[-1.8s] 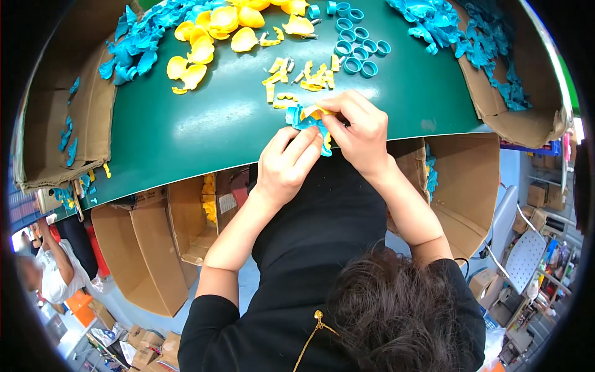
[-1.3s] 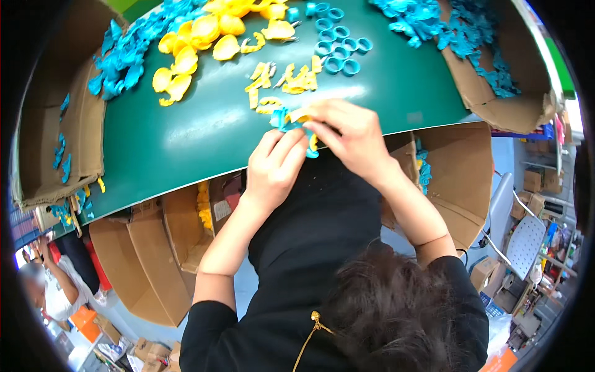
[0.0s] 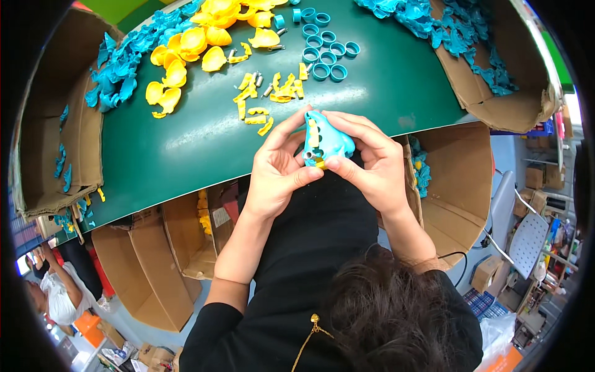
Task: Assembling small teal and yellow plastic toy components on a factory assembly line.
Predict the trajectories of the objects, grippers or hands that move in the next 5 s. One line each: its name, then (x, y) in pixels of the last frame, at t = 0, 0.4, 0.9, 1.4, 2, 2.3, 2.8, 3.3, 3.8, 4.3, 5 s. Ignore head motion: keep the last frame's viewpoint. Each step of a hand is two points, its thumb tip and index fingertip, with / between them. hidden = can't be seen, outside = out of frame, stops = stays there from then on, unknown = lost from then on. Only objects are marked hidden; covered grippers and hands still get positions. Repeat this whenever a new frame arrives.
teal and yellow toy body: (324, 141) (324, 144) (318, 151) (315, 142) (332, 62) (350, 68) (413, 160) hidden hidden hidden hidden
teal toy body shell: hidden hidden hidden hidden hidden hidden hidden (253, 133) (300, 134) (297, 131) (296, 136)
yellow ridged strip: hidden hidden hidden hidden hidden hidden hidden (280, 99) (340, 119) (305, 128) (311, 139)
left hand: (324, 174)/(304, 108) (324, 177)/(305, 109) (298, 154)/(300, 110) (295, 144)/(294, 123) (314, 138)/(317, 126) (244, 124)/(247, 116) (140, 79)/(125, 79) (235, 159)/(238, 144) (293, 164)/(302, 145) (295, 162)/(302, 144) (306, 163)/(298, 152)
right hand: (325, 162)/(328, 119) (325, 167)/(326, 122) (318, 175)/(325, 122) (335, 158)/(338, 119) (332, 72)/(337, 47) (348, 79)/(355, 57) (448, 133)/(445, 123) (292, 96)/(288, 88) (347, 119)/(344, 112) (316, 137)/(317, 130) (275, 86)/(272, 77)

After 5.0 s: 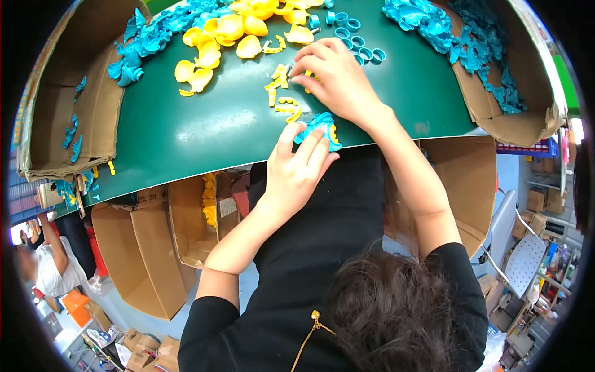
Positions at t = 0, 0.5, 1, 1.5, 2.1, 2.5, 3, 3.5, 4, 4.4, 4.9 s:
teal toy body shell: (319, 129) (318, 132) (317, 133) (307, 128) (305, 129) (317, 139) (347, 154) (340, 142) (341, 138) (341, 138) (348, 141)
yellow ridged strip: (333, 134) (332, 138) (328, 144) (322, 143) (322, 145) (329, 146) (362, 142) (338, 119) (340, 128) hidden hidden
small metal spring pin: hidden (337, 123) (337, 127) hidden hidden hidden (348, 121) (315, 126) (332, 146) (325, 128) (317, 128)
yellow belly shell: (299, 35) (299, 35) (296, 36) (312, 113) (313, 115) (325, 117) (338, 137) (339, 148) (354, 155) (355, 145) (356, 136)
teal toy half shell: hidden hidden hidden hidden hidden hidden (415, 19) (388, 99) (360, 136) (350, 132) hidden
left hand: (325, 156)/(320, 144) (324, 157)/(318, 149) (317, 158)/(317, 148) (309, 153)/(310, 147) (310, 153)/(311, 147) (320, 165)/(308, 144) (315, 128)/(352, 127) (314, 133)/(343, 113) (344, 157)/(335, 105) (336, 145)/(332, 103) (324, 147)/(329, 109)
right hand: (303, 80)/(301, 71) (337, 122)/(337, 118) (302, 40)/(318, 35) (325, 110)/(324, 103) (322, 117)/(327, 114) (334, 129)/(330, 114) (422, 26)/(414, 17) (382, 97)/(374, 89) (351, 152)/(359, 115) (333, 162)/(343, 115) (351, 164)/(366, 125)

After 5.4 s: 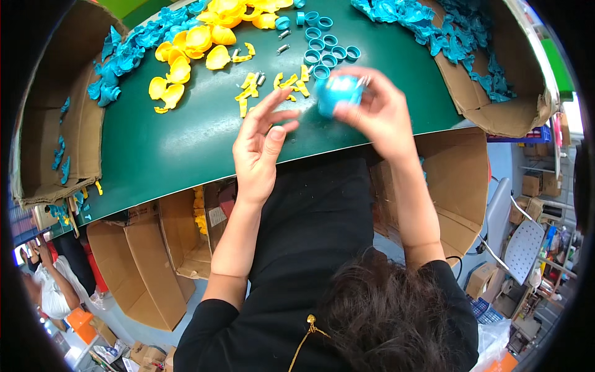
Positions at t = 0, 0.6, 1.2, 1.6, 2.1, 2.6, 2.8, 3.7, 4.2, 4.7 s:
teal toy body shell: (338, 95) (317, 59) hidden hidden hidden hidden hidden hidden hidden hidden
teal toy body shell: hidden hidden hidden hidden (135, 93) (300, 139) (298, 136) (296, 141) stops
yellow ridged strip: hidden hidden hidden (284, 93) (318, 98) (331, 122) (311, 132) (309, 153) stops
left hand: (291, 130)/(288, 103) (261, 133)/(262, 119) (132, 48)/(128, 48) (132, 95)/(128, 85) (134, 104)/(132, 104) (295, 165)/(299, 150) (299, 161)/(301, 149) (297, 166)/(296, 156) stops
right hand: (333, 114)/(337, 72) (317, 77)/(325, 46) (423, 121)/(424, 113) (280, 80)/(294, 72) (324, 101)/(327, 99) (339, 128)/(339, 122) (318, 140)/(320, 132) (295, 48)/(293, 43) (322, 145)/(322, 139) (315, 146)/(323, 132)

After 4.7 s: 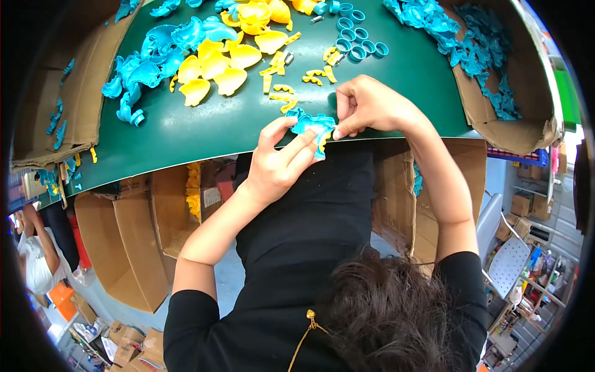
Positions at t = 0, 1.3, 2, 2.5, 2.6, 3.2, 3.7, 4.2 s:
teal toy body shell: (313, 127) (308, 119) (310, 122) (336, 156) (343, 154) (341, 133) (325, 142) (333, 135)
yellow ridged strip: (324, 140) (323, 141) (323, 141) (351, 146) (358, 141) (339, 113) (323, 123) (331, 122)
small metal spring pin: (334, 129) hidden hidden (341, 125) (344, 120) (323, 121) (303, 131) (322, 141)
yellow belly shell: (271, 41) (319, 114) (322, 112) (320, 142) (327, 142) (341, 146) (323, 157) (342, 153)
teal toy half shell: hidden hidden hidden hidden (411, 17) (368, 71) (390, 86) (372, 124)
left hand: (310, 155)/(311, 144) (307, 145)/(316, 134) (322, 148)/(320, 130) (307, 130)/(343, 131) (311, 128)/(342, 125) (331, 144)/(336, 99) (310, 153)/(323, 106) (338, 163)/(324, 96)
right hand: (335, 135)/(344, 122) (330, 116)/(337, 114) (332, 122)/(333, 112) (403, 23)/(412, 10) (406, 24)/(415, 9) (387, 84)/(398, 62) (387, 88)/(384, 68) (359, 142)/(368, 100)

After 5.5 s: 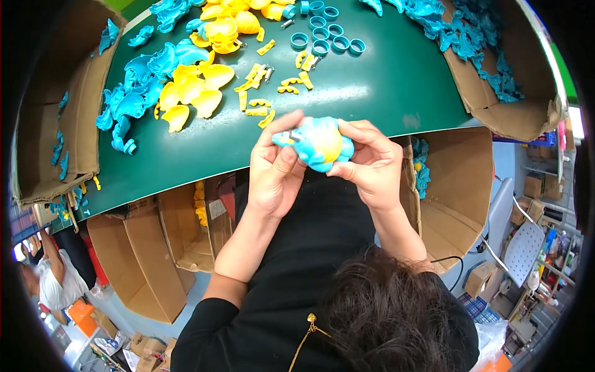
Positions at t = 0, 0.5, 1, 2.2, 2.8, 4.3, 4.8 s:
teal toy body shell: (318, 143) (310, 129) (363, 32) hidden hidden hidden hidden
small metal spring pin: (295, 136) (328, 122) hidden hidden hidden hidden hidden
teal toy body shell: hidden (188, 53) (188, 53) (167, 51) (321, 149) (340, 129) (315, 132)
yellow ridged strip: hidden hidden hidden (303, 76) (347, 119) (349, 130) (327, 143)
small metal spring pin: hidden hidden hidden hidden (313, 63) (313, 63) (336, 82)
left hand: (286, 149)/(288, 116) (308, 137)/(301, 117) (307, 135)/(305, 115) (174, 54)/(164, 36) (308, 165)/(311, 146) (331, 153)/(337, 143) (306, 152)/(312, 140)
right hand: (323, 177)/(332, 124) (321, 141)/(315, 115) (355, 41)/(363, 17) (315, 80)/(316, 71) (357, 138)/(347, 116) (360, 118)/(352, 105) (337, 88)/(336, 82)

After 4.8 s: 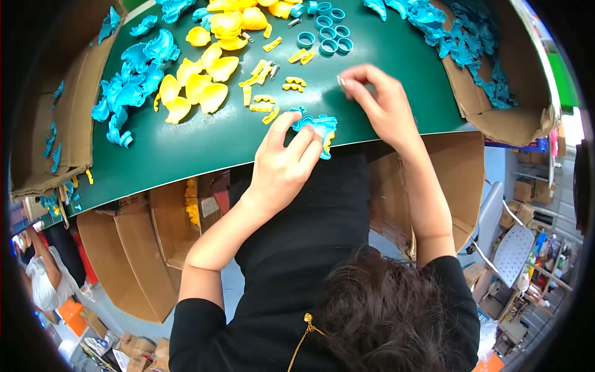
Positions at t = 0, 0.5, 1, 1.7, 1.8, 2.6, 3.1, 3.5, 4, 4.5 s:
teal toy body shell: (318, 129) (321, 129) (314, 128) (314, 126) (317, 127) (311, 122) (317, 172) (326, 158) (322, 143) (320, 137)
yellow ridged strip: (329, 141) (331, 142) (326, 140) (327, 143) (331, 141) (328, 142) (340, 172) (334, 139) (310, 126) (318, 128)
small metal spring pin: (341, 82) (342, 126) (336, 121) (342, 126) (344, 126) hidden hidden (312, 126) (296, 141) (312, 150)
yellow belly shell: hidden hidden hidden (299, 3) (322, 11) (320, 110) (311, 150) (303, 154) (319, 161) (327, 161)
teal toy half shell: (374, 2) (374, 2) (374, 2) (374, 2) (374, 2) (374, 2) (374, 2) (373, 4) (378, 65) (341, 134)
left hand: (308, 149)/(315, 137) (310, 145)/(315, 141) (307, 144)/(310, 139) (313, 147)/(316, 137) (312, 145)/(317, 136) (311, 146)/(318, 134) (274, 137)/(322, 146) (283, 144)/(317, 134) (296, 153)/(316, 110) (321, 165)/(308, 100)
right hand: (341, 88)/(340, 81) (347, 121)/(343, 120) (331, 105)/(339, 113) (303, 6)/outside (317, 15)/(313, 7) (328, 111)/(329, 105) (329, 153)/(319, 142) (381, 13)/outside (376, 64)/(390, 43) (334, 160)/(336, 115)

